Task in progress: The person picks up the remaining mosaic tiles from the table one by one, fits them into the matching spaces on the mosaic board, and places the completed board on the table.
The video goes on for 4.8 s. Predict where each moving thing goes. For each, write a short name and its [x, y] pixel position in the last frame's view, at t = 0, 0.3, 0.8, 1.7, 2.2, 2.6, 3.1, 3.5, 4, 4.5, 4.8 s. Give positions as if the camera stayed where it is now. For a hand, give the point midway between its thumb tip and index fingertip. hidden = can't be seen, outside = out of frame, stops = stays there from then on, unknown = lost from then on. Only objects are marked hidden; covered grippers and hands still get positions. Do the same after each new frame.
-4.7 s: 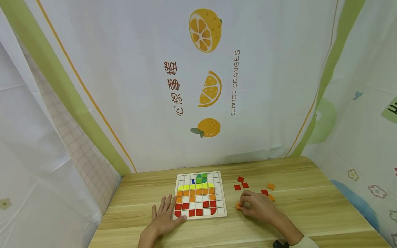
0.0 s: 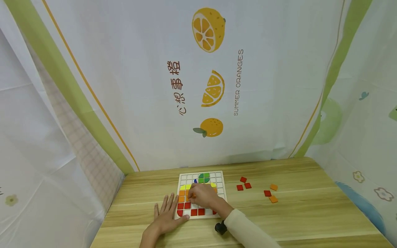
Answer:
right hand: [186, 201] [185, 202] [185, 203] [187, 202] [192, 202] [197, 201] [209, 199] [221, 197] [237, 194] [252, 194] [259, 193]

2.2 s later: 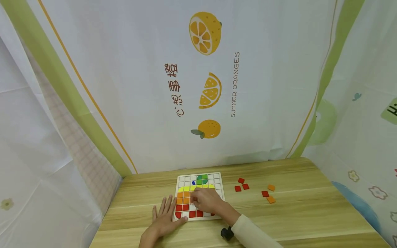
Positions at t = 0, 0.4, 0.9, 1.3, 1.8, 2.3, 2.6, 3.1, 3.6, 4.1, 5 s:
red square tile: [265, 194] [265, 194] [265, 194] [265, 194] [265, 194] [265, 194] [265, 194] [265, 194] [263, 192] [263, 191] [250, 192]
right hand: [190, 204] [195, 202] [208, 200] [219, 198] [235, 195] [249, 194] [256, 193] [260, 196] [261, 194] [260, 195] [249, 197]

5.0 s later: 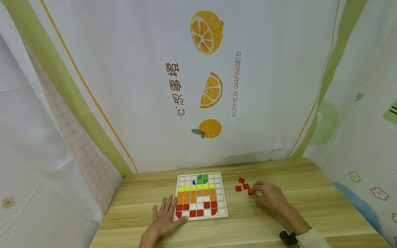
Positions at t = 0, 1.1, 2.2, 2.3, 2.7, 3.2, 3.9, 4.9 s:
red square tile: [251, 192] [231, 194] [208, 198] [206, 198] [200, 202] [194, 204] stops
right hand: [249, 197] [230, 198] [207, 203] [205, 203] [197, 206] [193, 208] stops

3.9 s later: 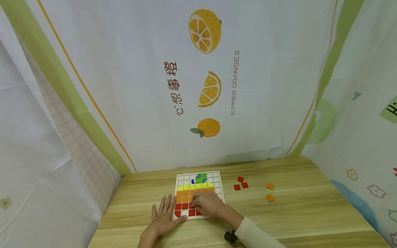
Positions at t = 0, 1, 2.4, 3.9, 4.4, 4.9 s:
right hand: [190, 208] [193, 208] [228, 195] [245, 191] stops

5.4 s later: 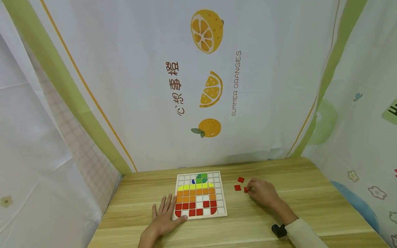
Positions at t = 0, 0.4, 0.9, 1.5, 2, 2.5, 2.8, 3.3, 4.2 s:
red square tile: [246, 189] [245, 190] [241, 191] [234, 192] [226, 195] [218, 197] [212, 198] [203, 202] [199, 204]
right hand: [246, 193] [243, 194] [240, 195] [233, 196] [225, 199] [217, 201] [211, 203] [202, 206] [197, 208]

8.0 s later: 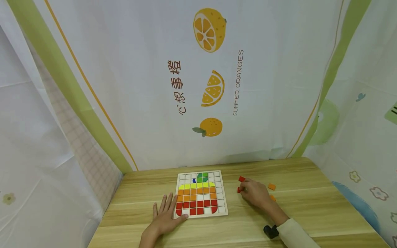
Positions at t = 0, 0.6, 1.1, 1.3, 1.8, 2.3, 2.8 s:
red square tile: [239, 189] [237, 191] [232, 194] [229, 195] [218, 197] [206, 199] [197, 202]
right hand: [239, 193] [237, 194] [231, 198] [229, 198] [216, 201] [205, 204] [196, 205]

